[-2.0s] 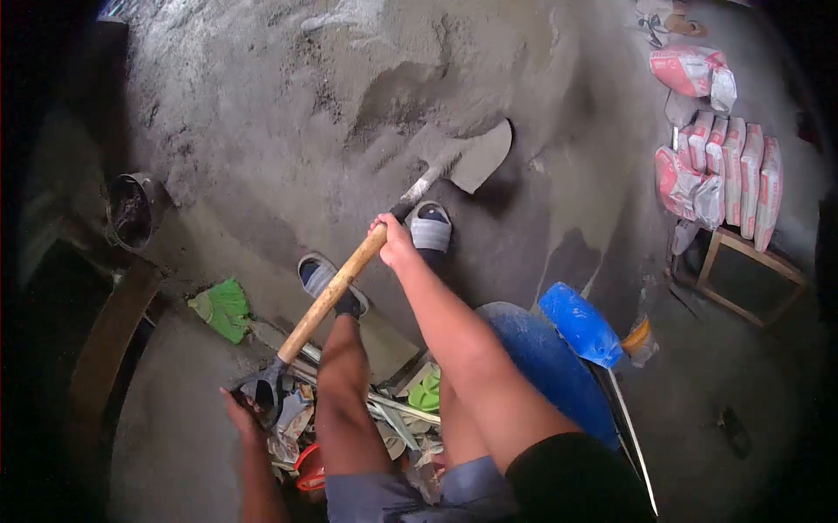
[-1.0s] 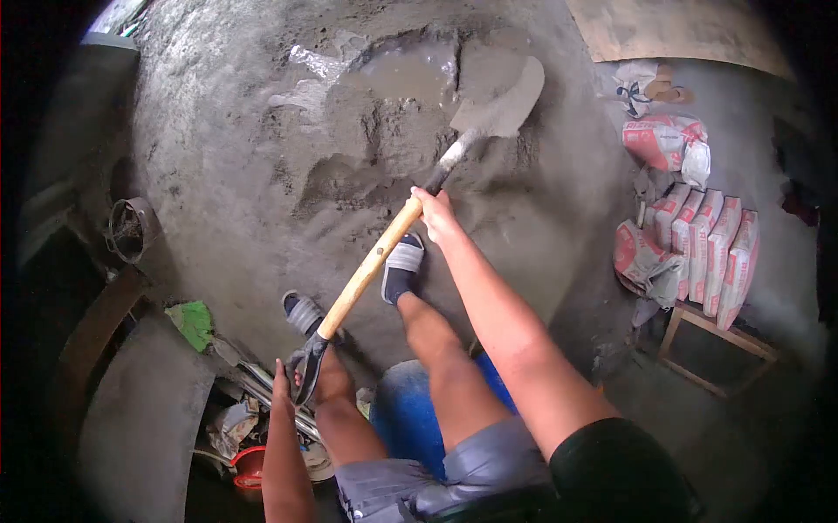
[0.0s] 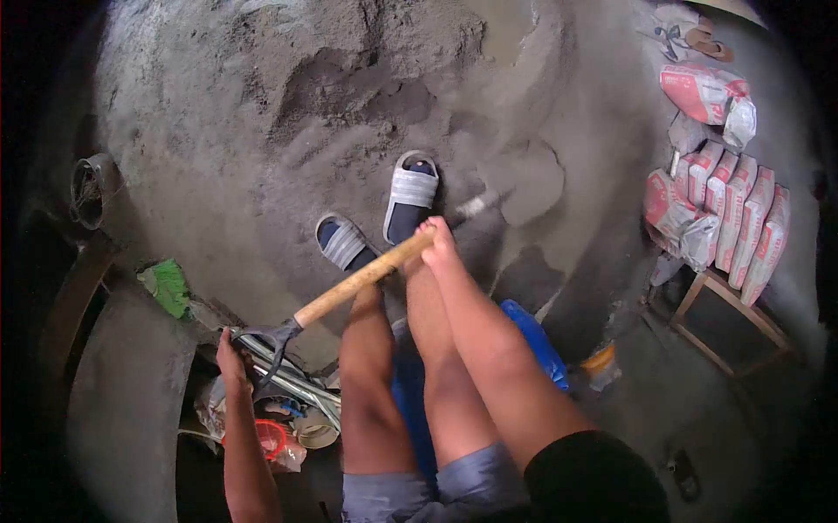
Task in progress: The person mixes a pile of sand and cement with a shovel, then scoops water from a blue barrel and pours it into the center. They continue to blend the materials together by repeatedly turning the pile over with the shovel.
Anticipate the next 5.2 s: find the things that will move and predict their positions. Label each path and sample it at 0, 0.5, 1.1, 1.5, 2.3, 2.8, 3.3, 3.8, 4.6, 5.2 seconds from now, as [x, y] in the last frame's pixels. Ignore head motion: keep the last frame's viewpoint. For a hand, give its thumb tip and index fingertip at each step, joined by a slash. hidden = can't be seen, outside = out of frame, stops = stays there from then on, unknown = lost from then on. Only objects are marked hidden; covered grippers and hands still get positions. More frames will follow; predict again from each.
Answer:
wooden-handled shovel: [406, 250] [414, 264] [412, 247] [506, 231] [560, 212] [567, 183] [578, 198] [608, 154] [638, 128] [576, 109]
left hand: [223, 323]/[235, 339] [248, 381]/[263, 390] [290, 382]/[301, 395] [306, 363]/[323, 373] [451, 383]/[468, 386] [472, 356]/[487, 360] [468, 362]/[484, 364] [549, 329]/[564, 328] [628, 298]/[639, 293] [609, 264]/[621, 260]
right hand: [430, 213]/[431, 218] [428, 222]/[431, 225] [418, 212]/[435, 210] [520, 199]/[518, 202] [562, 178]/[561, 173] [572, 139]/[571, 143] [597, 171]/[601, 163] [600, 126]/[597, 127] [629, 99]/[626, 93] [539, 70]/[542, 59]

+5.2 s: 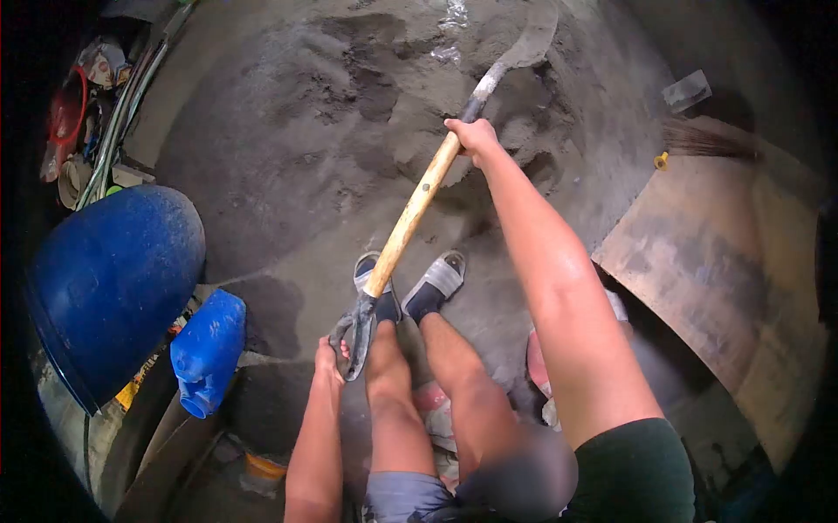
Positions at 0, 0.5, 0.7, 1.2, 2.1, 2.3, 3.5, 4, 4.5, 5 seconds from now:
wooden-handled shovel: [436, 170] [438, 180] [456, 221] [498, 295] [503, 261] [492, 254] [491, 258] [537, 248] [519, 234] [493, 245]
left hand: [327, 330]/[339, 336] [353, 346]/[363, 355] [313, 353]/[327, 366] [334, 335]/[341, 347] [385, 388]/[401, 393] [397, 388]/[412, 393] [378, 375]/[396, 379] [405, 324]/[417, 330] [404, 357]/[417, 362] [377, 397]/[386, 406]
right hand: [445, 119]/[458, 128] [446, 123]/[479, 124] [469, 176]/[481, 178] [519, 270]/[517, 273] [526, 228]/[527, 231] [528, 224]/[537, 228] [522, 227]/[529, 229] [551, 219]/[550, 223] [529, 201]/[533, 205] [532, 214]/[547, 211]

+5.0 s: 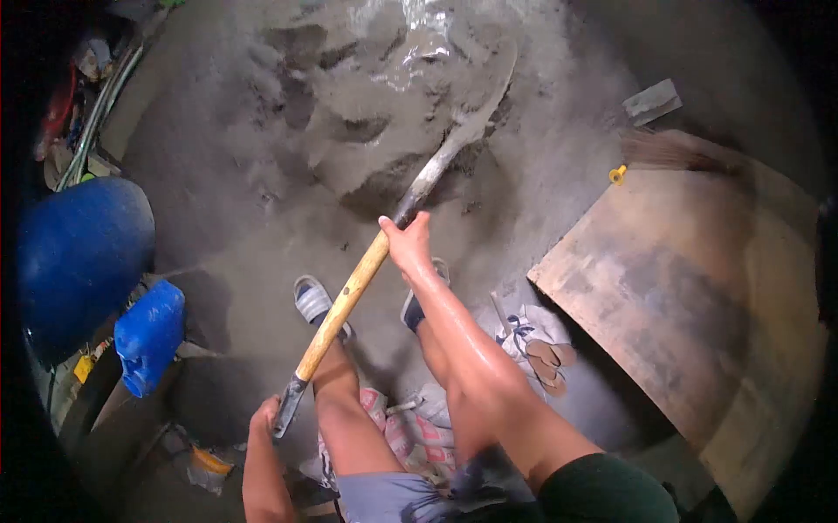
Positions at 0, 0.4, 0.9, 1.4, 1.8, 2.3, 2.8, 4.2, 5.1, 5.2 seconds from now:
wooden-handled shovel: [377, 251] [269, 220] [146, 290] [188, 249] [189, 238] [255, 169] [259, 202] [281, 338] [327, 308] [313, 322]
left hand: [279, 394]/[286, 404] [151, 346]/[160, 355] [86, 407]/[90, 406] [109, 357]/[116, 363] [111, 355]/[118, 363] [156, 278]/[161, 296] [158, 306]/[165, 320] [228, 448]/[240, 453] [265, 388]/[272, 396] [242, 388]/[253, 399]
right hand: [387, 215]/[412, 213] [276, 175]/[281, 179] [151, 252]/[152, 263] [197, 217]/[199, 222] [196, 197]/[198, 204] [289, 124]/[298, 131] [283, 153]/[293, 156] [280, 300]/[283, 304] [338, 255]/[359, 256] [330, 269]/[342, 270]

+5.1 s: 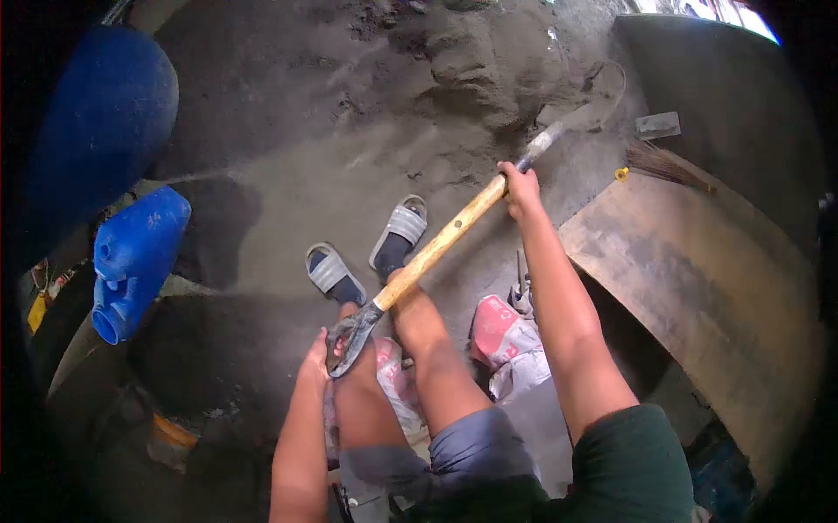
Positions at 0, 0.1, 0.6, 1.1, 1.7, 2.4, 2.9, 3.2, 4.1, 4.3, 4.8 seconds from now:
wooden-handled shovel: [471, 213] [464, 223] [372, 290] [390, 232] [465, 202] [322, 286] [365, 243] [439, 213] [487, 233] [479, 201] [496, 213]
left hand: [325, 321]/[338, 331] [301, 320]/[318, 334] [208, 340]/[219, 356] [231, 325]/[246, 336] [320, 312]/[331, 326] [163, 352]/[177, 362] [219, 365]/[234, 377] [286, 353]/[298, 368] [343, 263]/[352, 277] [338, 271]/[349, 282] [365, 331]/[377, 350]
right hand: [504, 163]/[513, 171] [498, 173]/[500, 178] [395, 264]/[394, 266] [409, 201]/[407, 202] [492, 155]/[497, 164] [337, 262]/[336, 263] [378, 209]/[378, 210] [458, 182]/[466, 185] [498, 216]/[497, 217] [493, 177]/[492, 180] [528, 185]/[529, 184]

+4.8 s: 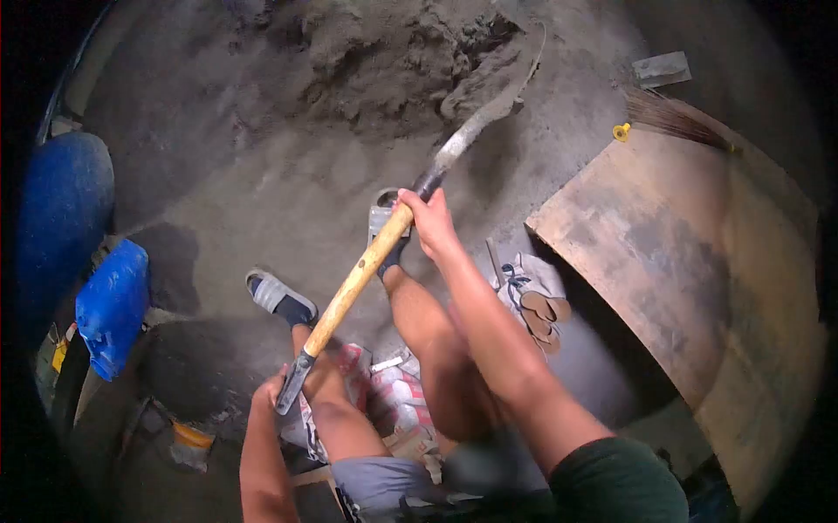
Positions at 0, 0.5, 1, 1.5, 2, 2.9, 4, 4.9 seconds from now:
wooden-handled shovel: [397, 224] [402, 227] [370, 239] [116, 209] hidden hidden hidden hidden
left hand: [284, 362]/[300, 377] [272, 355]/[281, 363] [210, 372]/[227, 383] unknown
right hand: [404, 191]/[414, 187] [424, 177]/[432, 182] [414, 166]/[423, 172] [315, 64]/[298, 89] unknown

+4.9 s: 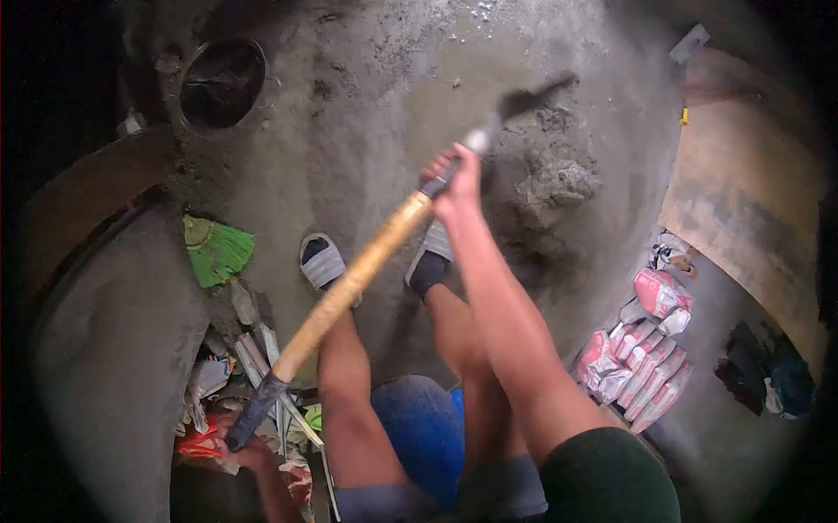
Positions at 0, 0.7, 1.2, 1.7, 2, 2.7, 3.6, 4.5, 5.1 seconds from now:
wooden-handled shovel: [398, 228] [459, 150] [460, 283] [371, 193] [465, 232] [426, 145] [370, 312] [436, 273] [488, 335]
left hand: [220, 437]/[231, 423] [222, 292]/[239, 284] [244, 454]/[235, 427] [221, 386]/[236, 375] [246, 431]/[258, 410] [250, 355]/[270, 348] [216, 493]/[212, 470] [240, 386]/[263, 395] [308, 381]/[315, 404]
right hand: [459, 141]/[452, 153] [506, 100]/[500, 106] [562, 193]/[549, 199] [410, 122]/[409, 126] [530, 156]/[523, 164] [463, 82]/[458, 88] [463, 228]/[421, 239] [468, 223]/[464, 229] [539, 294]/[540, 298]

